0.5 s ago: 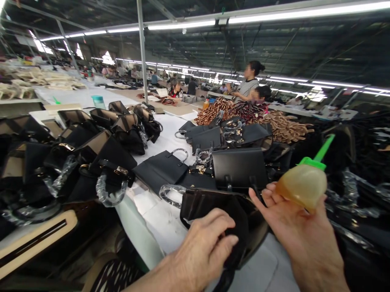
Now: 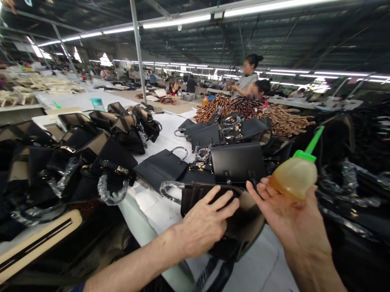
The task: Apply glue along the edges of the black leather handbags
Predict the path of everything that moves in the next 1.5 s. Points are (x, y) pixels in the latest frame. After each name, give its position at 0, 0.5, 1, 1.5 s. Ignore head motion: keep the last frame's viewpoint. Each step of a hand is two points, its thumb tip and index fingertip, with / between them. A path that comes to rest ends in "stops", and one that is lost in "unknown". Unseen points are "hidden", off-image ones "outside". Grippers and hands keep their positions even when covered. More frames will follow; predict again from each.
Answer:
black leather handbag: (225, 222) (220, 231) (216, 233) (217, 227)
glue bottle with green nozzle: (295, 176) (289, 172) (288, 174) (283, 170)
left hand: (221, 232)/(220, 227) outside outside/(196, 221) (235, 269)/(232, 244)
right hand: (311, 182)/(280, 177) (307, 178)/(277, 172) (304, 178)/(276, 173) (297, 176)/(274, 172)

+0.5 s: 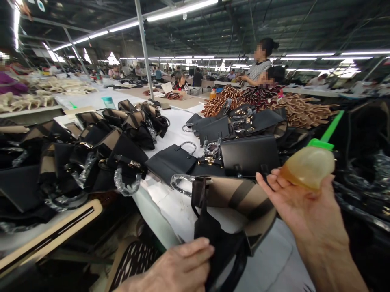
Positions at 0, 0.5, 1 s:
glue bottle with green nozzle: (309, 165) (308, 167) (301, 163)
left hand: (202, 289)/outside (218, 279)/(207, 213) (248, 261)/(244, 236)
right hand: (330, 172)/(294, 166) (327, 172)/(294, 166) (319, 169)/(291, 165)

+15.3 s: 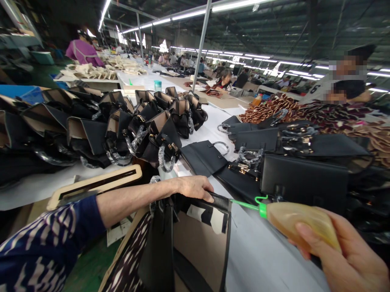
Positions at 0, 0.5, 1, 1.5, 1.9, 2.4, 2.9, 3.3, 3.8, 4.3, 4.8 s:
glue bottle with green nozzle: hidden (297, 227) (296, 228) (294, 231) (288, 232) (283, 229) (281, 232) (281, 238) (281, 248) (278, 257) (275, 267)

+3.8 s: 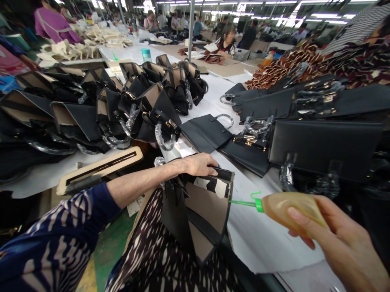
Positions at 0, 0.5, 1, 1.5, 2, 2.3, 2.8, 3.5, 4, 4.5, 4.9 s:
black leather handbag: (198, 211) (199, 211) (199, 211) (200, 209) (200, 208) (200, 209) (204, 205) (225, 182) (222, 176) (221, 176) (217, 180)
glue bottle with green nozzle: (291, 213) (287, 221) (283, 230) (279, 240) (279, 244) (278, 249) (281, 252) (307, 227) (299, 221) (297, 216) (286, 204)
left hand: (215, 174)/(214, 176) (215, 174)/(213, 176) (215, 173)/(214, 176) (215, 173)/(214, 176) (215, 174)/(212, 177) (215, 174)/(214, 178) (218, 170)/(216, 174) (241, 157)/(249, 151) (242, 156)/(249, 148) (240, 165)/(251, 158) (237, 173)/(245, 165)
right hand: (291, 207)/(293, 207) (287, 216)/(289, 214) (282, 223)/(285, 223) (276, 235)/(280, 234) (277, 235)/(277, 239) (276, 239)/(277, 244) (280, 241)/(277, 241) (312, 222)/(299, 212) (306, 217)/(294, 211) (301, 210)/(291, 206) (292, 202)/(289, 201)

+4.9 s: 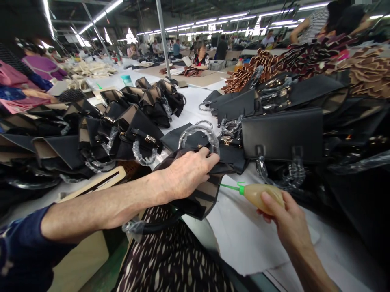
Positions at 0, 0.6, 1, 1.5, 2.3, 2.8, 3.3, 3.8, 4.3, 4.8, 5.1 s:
black leather handbag: (188, 185) (190, 201) (187, 205) (186, 210) (184, 212) stops
glue bottle with green nozzle: (262, 197) (260, 196) (259, 201) (258, 202) (259, 207) (258, 210) (259, 213) (259, 213) (259, 219) (257, 225) (256, 222)
left hand: (206, 175)/(211, 166) (203, 185)/(208, 177) (202, 189)/(208, 178) (200, 192)/(206, 181) (199, 195)/(206, 181) (199, 196)/(206, 181) (198, 200)/(207, 185) stops
right hand: (264, 193)/(266, 193) (261, 190)/(265, 192) (258, 194)/(262, 195) (259, 196)/(262, 197) (257, 200)/(262, 202) (255, 201)/(261, 205) (258, 205)/(258, 205) (256, 205)/(256, 204) (257, 211)/(257, 210) (254, 216)/(254, 217) (254, 214)/(255, 216)

